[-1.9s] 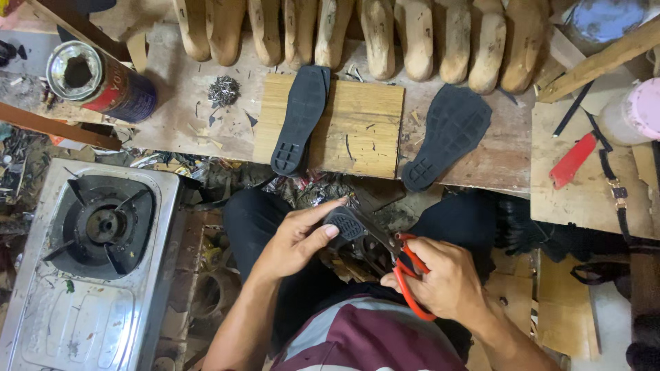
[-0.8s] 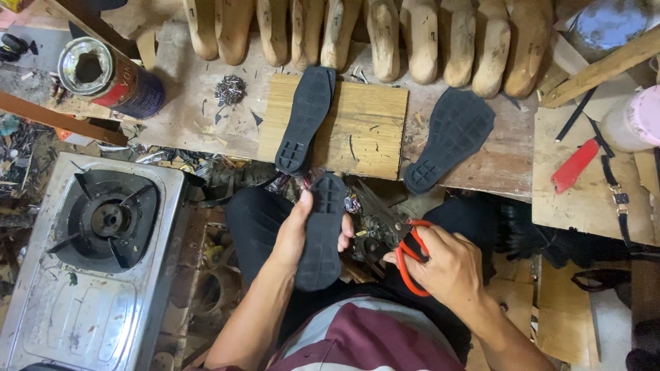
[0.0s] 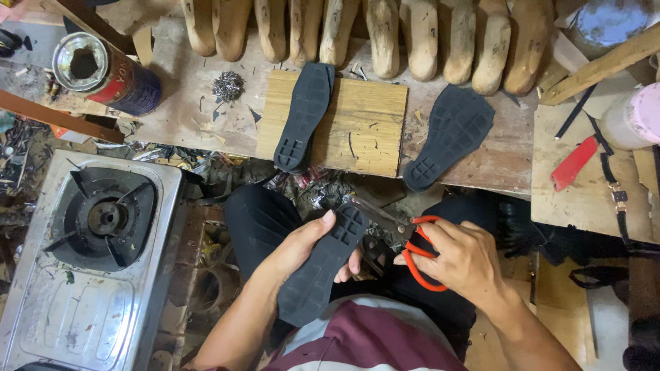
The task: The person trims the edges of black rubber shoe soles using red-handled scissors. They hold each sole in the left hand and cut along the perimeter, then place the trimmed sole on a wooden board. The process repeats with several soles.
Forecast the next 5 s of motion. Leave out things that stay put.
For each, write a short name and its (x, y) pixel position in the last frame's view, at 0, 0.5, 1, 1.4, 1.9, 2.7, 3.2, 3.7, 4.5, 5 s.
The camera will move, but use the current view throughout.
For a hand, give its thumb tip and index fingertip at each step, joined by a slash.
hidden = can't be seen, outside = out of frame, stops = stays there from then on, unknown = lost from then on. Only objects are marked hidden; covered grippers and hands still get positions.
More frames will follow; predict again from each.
red-handled scissors: (406, 233) (416, 228) (400, 239) (392, 241) (430, 250) (408, 240) (386, 226) (394, 249) (397, 255) (404, 250)
black rubber shoe sole: (324, 264) (326, 225) (301, 113) stops
black rubber shoe sole: (449, 140) (449, 140) (449, 140) (449, 140) (454, 139) (325, 168) (315, 184) (291, 182) (309, 181) (350, 200)
left hand: (328, 210)/(351, 256) (320, 211)/(319, 170) (298, 152)/(273, 134) (315, 150)/(292, 130) (444, 194)/(426, 162) (331, 181)/(331, 156) (326, 197)/(325, 169) (319, 205)/(314, 177) (327, 217)/(327, 192) (343, 206)/(348, 184)
right hand: (407, 260)/(421, 231) (407, 253)/(426, 236) (392, 259)/(409, 244) (385, 262)/(401, 249) (411, 264)/(420, 244) (392, 256)/(403, 237) (364, 250)/(388, 212) (379, 274)/(405, 255) (389, 285)/(410, 263) (387, 265)/(405, 263)

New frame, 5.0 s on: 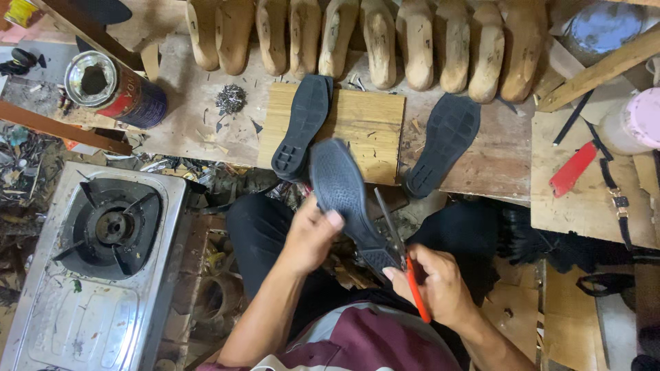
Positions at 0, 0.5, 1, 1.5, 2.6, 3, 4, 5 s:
red-handled scissors: (404, 258) (393, 244) (397, 250) (395, 252) (398, 249) (411, 249) (419, 248) (411, 249)
black rubber shoe sole: (349, 208) (354, 218) (355, 226) (353, 225) (357, 228) (338, 226) (342, 241) (305, 177)
left hand: (343, 213)/(347, 192) (338, 212)/(339, 191) (341, 222)/(343, 202) (337, 221)/(340, 200) (347, 225)/(352, 200) (329, 225)/(336, 195) (337, 241)/(351, 215) (314, 200)/(301, 167)
right hand: (388, 273)/(405, 270) (381, 266)/(402, 239) (384, 269)/(406, 254) (382, 272)/(401, 253) (386, 269)/(404, 255) (404, 274)/(418, 258) (410, 277)/(424, 260) (395, 271)/(413, 247)

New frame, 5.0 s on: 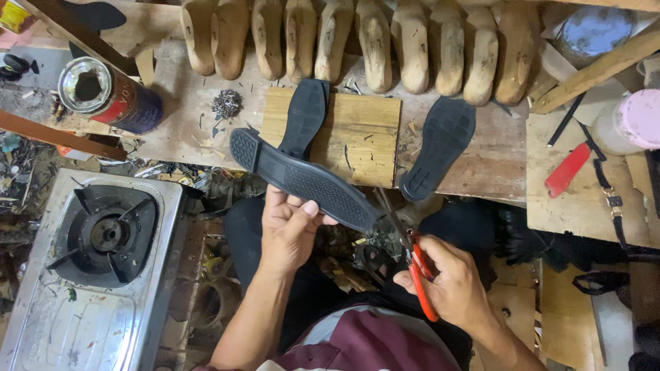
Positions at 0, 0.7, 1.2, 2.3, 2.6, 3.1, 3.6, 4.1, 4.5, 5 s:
red-handled scissors: (410, 253) (401, 259) (399, 262) (392, 266) (391, 263) (395, 265) (391, 259) (392, 253) (408, 267) (413, 257)
black rubber shoe sole: (303, 181) (305, 189) (304, 191) (307, 204) (307, 202) (317, 209) (339, 227) (353, 239) (342, 236) (330, 237)
left hand: (312, 204)/(299, 172) (309, 210)/(297, 182) (307, 213)/(297, 185) (309, 218)/(306, 188) (321, 220)/(316, 193) (330, 230)/(328, 203) (318, 214)/(322, 192) (344, 237)/(350, 207) (335, 240)/(344, 207) (345, 251)/(341, 195)
right hand: (395, 275)/(412, 251) (391, 283)/(410, 263) (390, 289)/(405, 258) (384, 291)/(402, 273) (381, 288)/(399, 267) (386, 290)/(402, 274) (379, 280)/(402, 272) (377, 280)/(397, 250) (396, 297)/(416, 268) (404, 279)/(420, 266)

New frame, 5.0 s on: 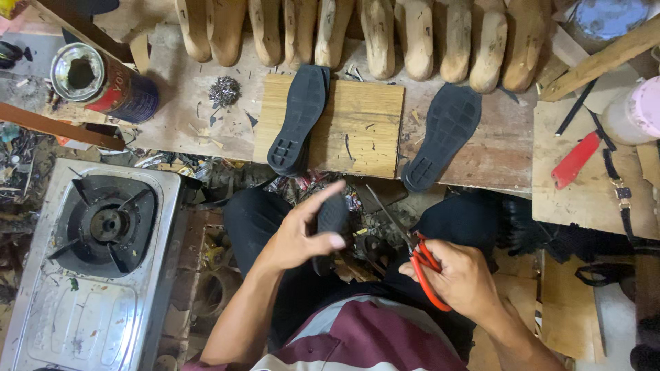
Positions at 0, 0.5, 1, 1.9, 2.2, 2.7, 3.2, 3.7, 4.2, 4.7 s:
red-handled scissors: (414, 248) (400, 236) (408, 241) (398, 247) (432, 242) (469, 237) (425, 242) (405, 245) (402, 252) (403, 253)
black rubber shoe sole: (330, 229) (332, 251) (315, 150) (298, 115) stops
black rubber shoe sole: (443, 137) (443, 137) (443, 137) (443, 137) (444, 137) (457, 130) (376, 210) (368, 207) (368, 215) (366, 215)
left hand: (345, 242)/(341, 186) (325, 200)/(358, 222) (305, 178)/(263, 136) (313, 161)/(292, 135) (426, 190)/(415, 158) (419, 167)/(427, 145) (360, 187)/(362, 167) (352, 197)/(352, 177) (354, 206)/(355, 184) (351, 207)/(352, 185)
right hand: (405, 270)/(421, 258) (392, 261)/(415, 236) (399, 261)/(422, 248) (389, 265)/(406, 256) (417, 257)/(422, 242) (447, 254)/(447, 239) (402, 257)/(413, 239) (391, 263)/(414, 244) (387, 271)/(408, 256) (390, 270)/(411, 257)

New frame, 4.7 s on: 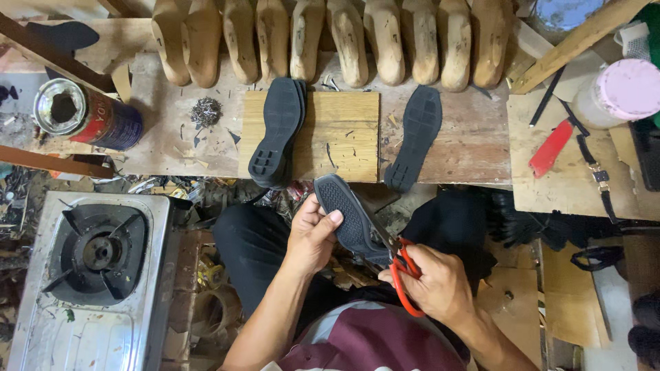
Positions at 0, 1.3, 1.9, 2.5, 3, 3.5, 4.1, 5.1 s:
red-handled scissors: (394, 255) (392, 249) (396, 251) (390, 246) (397, 251) (402, 258) (408, 246) (404, 257)
black rubber shoe sole: (353, 221) (353, 227) (347, 231) (350, 234) (337, 233) (329, 238) (356, 257) (319, 197)
left hand: (339, 214)/(338, 192) (340, 222)/(342, 201) (338, 226)/(342, 204) (341, 227)/(347, 207) (332, 229)/(341, 207) (325, 237)/(338, 216) (354, 257)/(368, 236) (319, 210)/(313, 187)
right hand: (382, 273)/(402, 258) (381, 270)/(397, 252) (386, 272)/(403, 258) (376, 267)/(394, 242) (388, 276)/(406, 248) (395, 288)/(413, 260) (394, 276)/(406, 258) (389, 284)/(406, 252)

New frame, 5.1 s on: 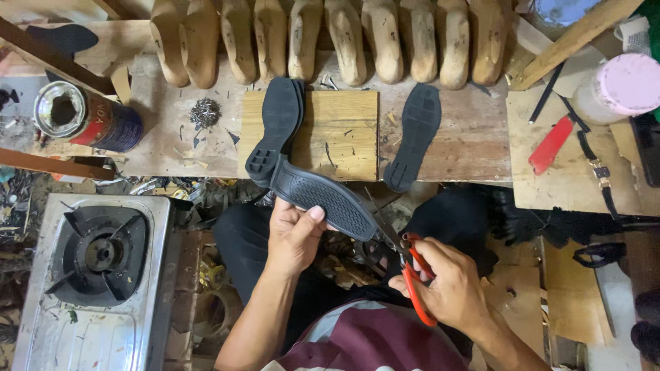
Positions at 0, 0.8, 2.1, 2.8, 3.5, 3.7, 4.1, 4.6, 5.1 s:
red-handled scissors: (404, 256) (411, 262) (401, 265) (403, 261) (399, 259) (395, 262) (387, 246) (393, 255) (413, 267)
black rubber shoe sole: (318, 197) (317, 192) (308, 200) (316, 208) (347, 217) (338, 219) (346, 225) (348, 237) (335, 236)
left hand: (318, 209)/(312, 187) (328, 211)/(322, 188) (321, 221)/(316, 200) (326, 231)/(323, 194) (348, 246)/(355, 214) (312, 204)/(319, 191) (335, 222)/(340, 205) (339, 238)/(349, 211) (327, 243)/(338, 212)
right hand: (390, 282)/(406, 250) (398, 290)/(417, 259) (392, 287)/(412, 267) (394, 284)/(411, 264) (387, 278)/(402, 271) (385, 275)/(404, 269) (374, 270)/(395, 241) (382, 282)/(403, 254) (406, 297)/(429, 274)

